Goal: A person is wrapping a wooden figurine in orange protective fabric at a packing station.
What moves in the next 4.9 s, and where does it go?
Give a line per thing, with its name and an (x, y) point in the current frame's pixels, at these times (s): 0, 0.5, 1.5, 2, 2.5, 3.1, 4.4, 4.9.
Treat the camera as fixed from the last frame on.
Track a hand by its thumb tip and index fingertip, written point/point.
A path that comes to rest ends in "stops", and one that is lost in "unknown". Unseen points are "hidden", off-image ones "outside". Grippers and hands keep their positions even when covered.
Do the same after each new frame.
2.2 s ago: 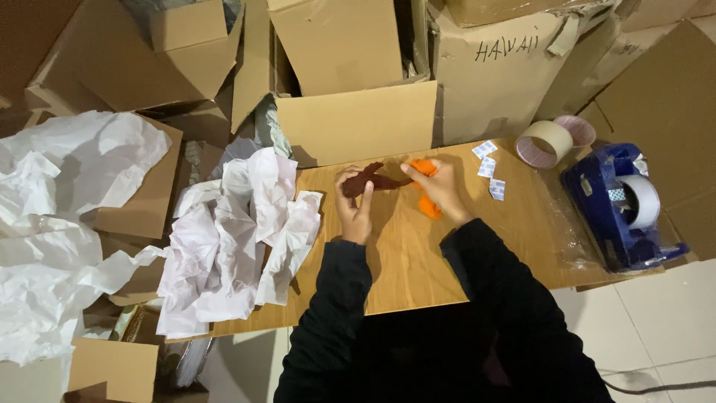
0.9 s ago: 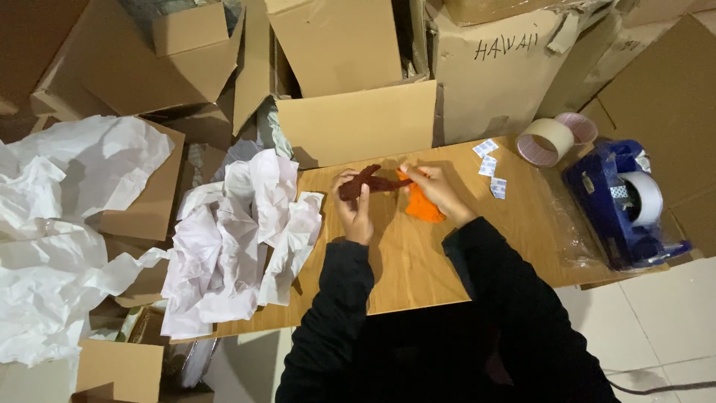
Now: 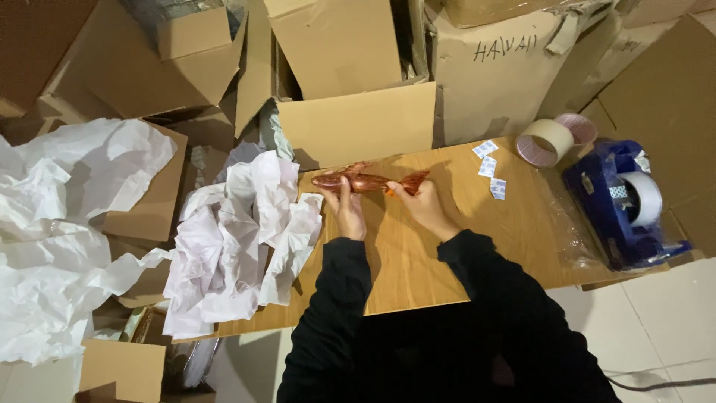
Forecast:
brown wooden whale figurine: (366, 181) (364, 179) (370, 188) (372, 190) (365, 192) (379, 196) (373, 207) (373, 203)
orange cloth: (403, 189) (410, 212) (403, 206) (426, 195) (384, 204) (399, 200) (404, 235) (402, 235)
left hand: (345, 173)/(314, 172) (341, 171)/(309, 172) (350, 173)/(322, 170) (355, 176)/(334, 170) (348, 168)/(333, 167) (363, 173)/(344, 163) (366, 183)/(344, 174) (367, 182)/(351, 171)
right hand: (386, 183)/(400, 196) (394, 188)/(395, 185) (403, 175)/(402, 184) (448, 163)/(426, 185) (397, 188)/(386, 175) (406, 174)/(402, 179) (377, 214)/(379, 193) (378, 212)/(379, 193)

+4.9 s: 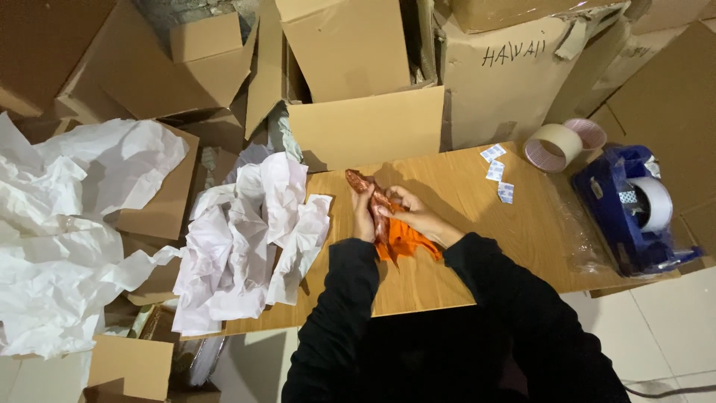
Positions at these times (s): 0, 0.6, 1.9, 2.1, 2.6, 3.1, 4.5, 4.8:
brown wooden whale figurine: (377, 205) (390, 180) (413, 195) (414, 198) (402, 195) (411, 192) (410, 192) (406, 183)
orange cloth: (406, 236) (413, 207) (430, 200) (431, 205) (424, 208) (432, 206) (439, 200) (444, 189)
left hand: (371, 183)/(355, 173) (391, 180)/(380, 165) (421, 204)/(414, 176) (423, 206)/(417, 180) (406, 200)/(400, 178) (413, 201)/(407, 183) (415, 202)/(405, 190) (409, 193)/(395, 184)
right hand: (382, 213)/(383, 194) (397, 193)/(399, 175) (412, 172)/(421, 168) (433, 172)/(433, 171) (409, 188)/(413, 167) (450, 153)/(449, 178) (464, 151)/(459, 166) (471, 142)/(451, 159)

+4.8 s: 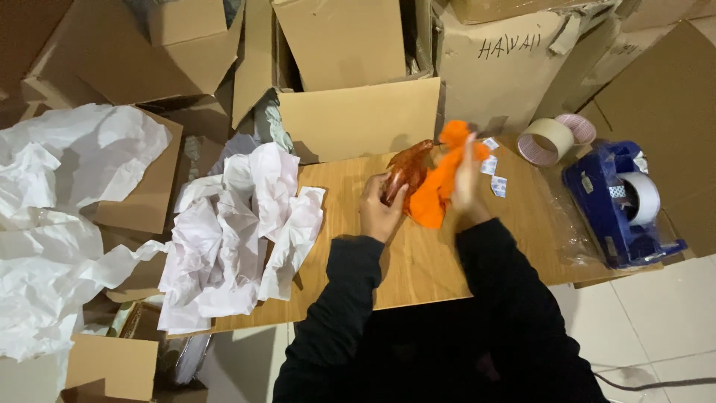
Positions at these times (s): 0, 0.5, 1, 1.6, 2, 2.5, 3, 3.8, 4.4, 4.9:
brown wooden whale figurine: (402, 177) (402, 174) (401, 177) (399, 171) (396, 174) (393, 173) (386, 174) (367, 173) (400, 190) (380, 182)
orange cloth: (440, 182) (422, 186) (420, 200) (404, 197) (411, 194) (414, 197) (409, 204) (407, 188) (417, 201) (402, 185)
left hand: (405, 187)/(391, 177) (403, 192)/(397, 179) (410, 191)/(395, 179) (385, 193)/(392, 180) (389, 193)/(391, 179) (400, 186)/(386, 179) (392, 188)/(379, 177) (367, 173)/(373, 166) (403, 187)/(405, 179) (384, 183)/(375, 162)
right hand: (467, 136)/(447, 153) (409, 167)/(404, 168) (420, 153)/(426, 188) (405, 186)/(403, 182) (418, 176)/(409, 165) (423, 164)/(411, 169) (398, 173)/(399, 177) (425, 161)/(423, 162) (412, 160)/(411, 163) (400, 187)/(410, 190)

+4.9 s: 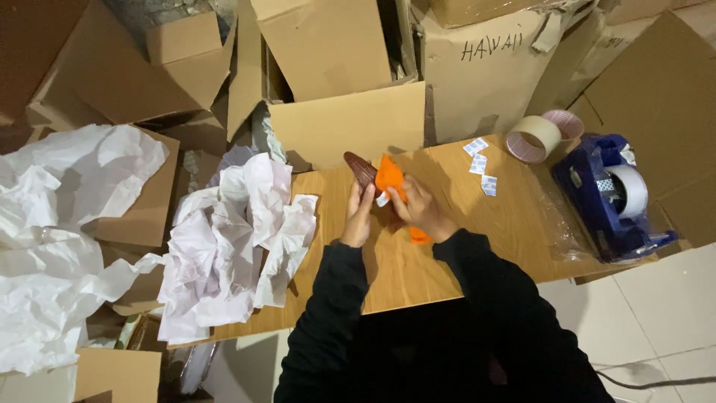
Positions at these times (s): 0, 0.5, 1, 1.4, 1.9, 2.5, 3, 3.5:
brown wooden whale figurine: (373, 184) (385, 224) (389, 207) (395, 205) (386, 212) (388, 214) (377, 225) (382, 222)
orange cloth: (394, 186) (394, 220) (417, 222) (420, 210) (406, 198) (405, 215) (391, 225) (399, 224)
left hand: (375, 185)/(366, 165) (380, 184)/(386, 195) (404, 203)/(400, 185) (399, 201)/(394, 187) (368, 182)/(382, 173) (378, 182)/(399, 178) (357, 198)/(361, 177) (371, 176)/(383, 188)
right hand: (392, 188)/(402, 191) (389, 206)/(378, 187) (409, 170)/(414, 184) (440, 153)/(436, 172) (384, 191)/(365, 173) (392, 183)/(389, 169) (378, 203)/(364, 189) (387, 194)/(374, 175)

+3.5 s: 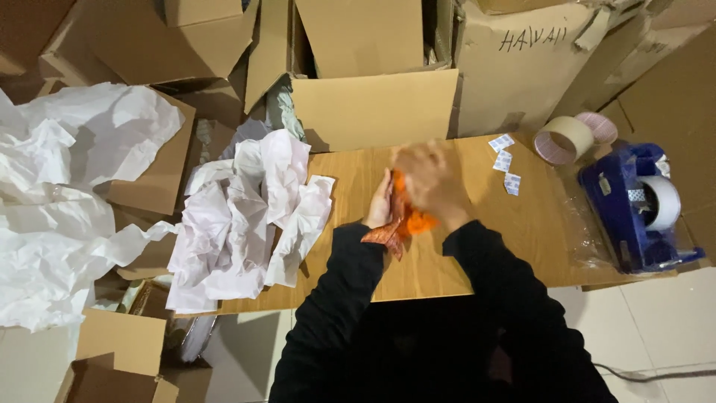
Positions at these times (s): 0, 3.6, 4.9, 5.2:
brown wooden whale figurine: (397, 208) (396, 203) (396, 196) (408, 194)
orange cloth: (414, 213) (417, 215) (417, 226) (423, 197)
left hand: (391, 161)/(402, 175) (391, 170)/(405, 170) (380, 165)/(396, 155) (393, 169)/(398, 157)
right hand: (405, 181)/(393, 160) (403, 180)/(400, 165) (395, 169)/(392, 168) (401, 163)/(402, 168)

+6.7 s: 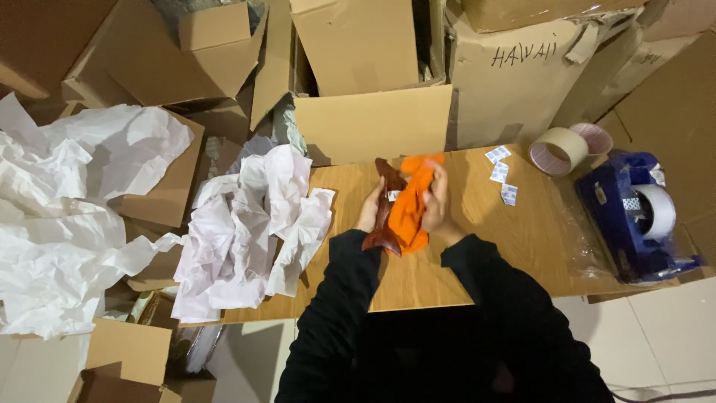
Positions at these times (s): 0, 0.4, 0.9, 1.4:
brown wooden whale figurine: (388, 201) (384, 220) (386, 223) (384, 216)
orange cloth: (411, 206) (400, 221) stops
right hand: (425, 196)/(419, 168) (396, 185)/(382, 162) (400, 188)/(385, 168) (396, 185)/(382, 162)

